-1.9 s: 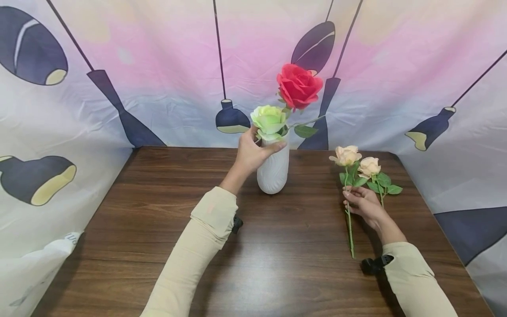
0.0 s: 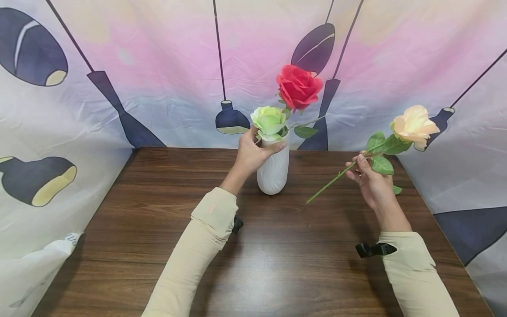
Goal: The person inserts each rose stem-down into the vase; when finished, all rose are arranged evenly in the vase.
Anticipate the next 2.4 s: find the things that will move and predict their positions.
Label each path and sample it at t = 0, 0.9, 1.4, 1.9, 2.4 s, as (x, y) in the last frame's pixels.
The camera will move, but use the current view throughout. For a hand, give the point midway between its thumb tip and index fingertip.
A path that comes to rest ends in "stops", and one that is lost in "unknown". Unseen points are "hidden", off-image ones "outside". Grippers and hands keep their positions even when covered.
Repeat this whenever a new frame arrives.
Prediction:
peach rose with green stem: (412, 129) (434, 114) (457, 104) (464, 104) (457, 102)
right hand: (353, 155) (357, 136) (369, 119) (372, 114) (361, 113)

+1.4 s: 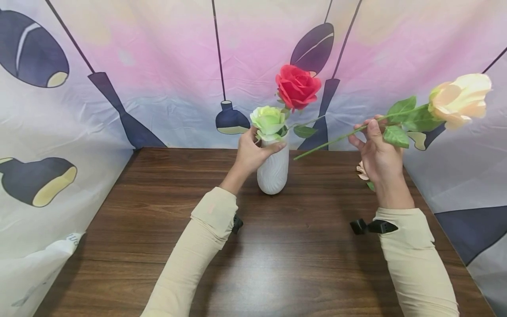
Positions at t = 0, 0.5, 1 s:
right hand: (368, 119) (371, 113) (360, 112)

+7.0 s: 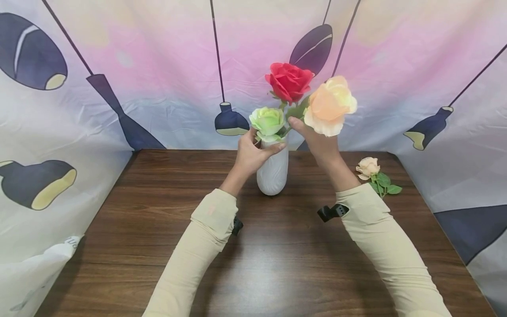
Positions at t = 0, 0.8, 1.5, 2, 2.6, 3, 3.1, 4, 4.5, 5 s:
peach rose with green stem: (328, 107) (325, 108) (312, 119) (305, 124) (300, 123) stops
right hand: (297, 103) (302, 105) (293, 121) (288, 125) (285, 120) (287, 124) (288, 123) (314, 139) (353, 159) (374, 174)

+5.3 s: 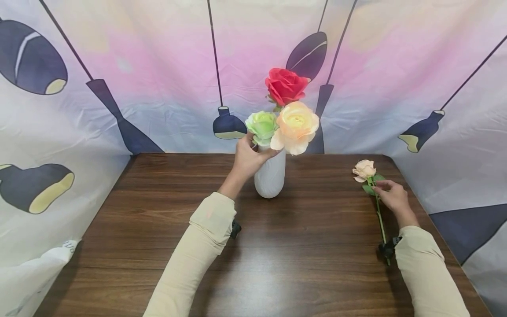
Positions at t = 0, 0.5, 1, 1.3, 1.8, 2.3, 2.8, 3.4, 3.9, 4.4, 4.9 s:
peach rose with green stem: (365, 172) (367, 176) (369, 174) (373, 169) (368, 150) (366, 132) (384, 114) (447, 85) (472, 75) (447, 70) (417, 75)
right hand: (372, 184) (370, 193) (370, 193) (365, 187) (355, 170) (346, 153) (348, 128) (383, 91) (406, 74) (377, 78) (352, 84)

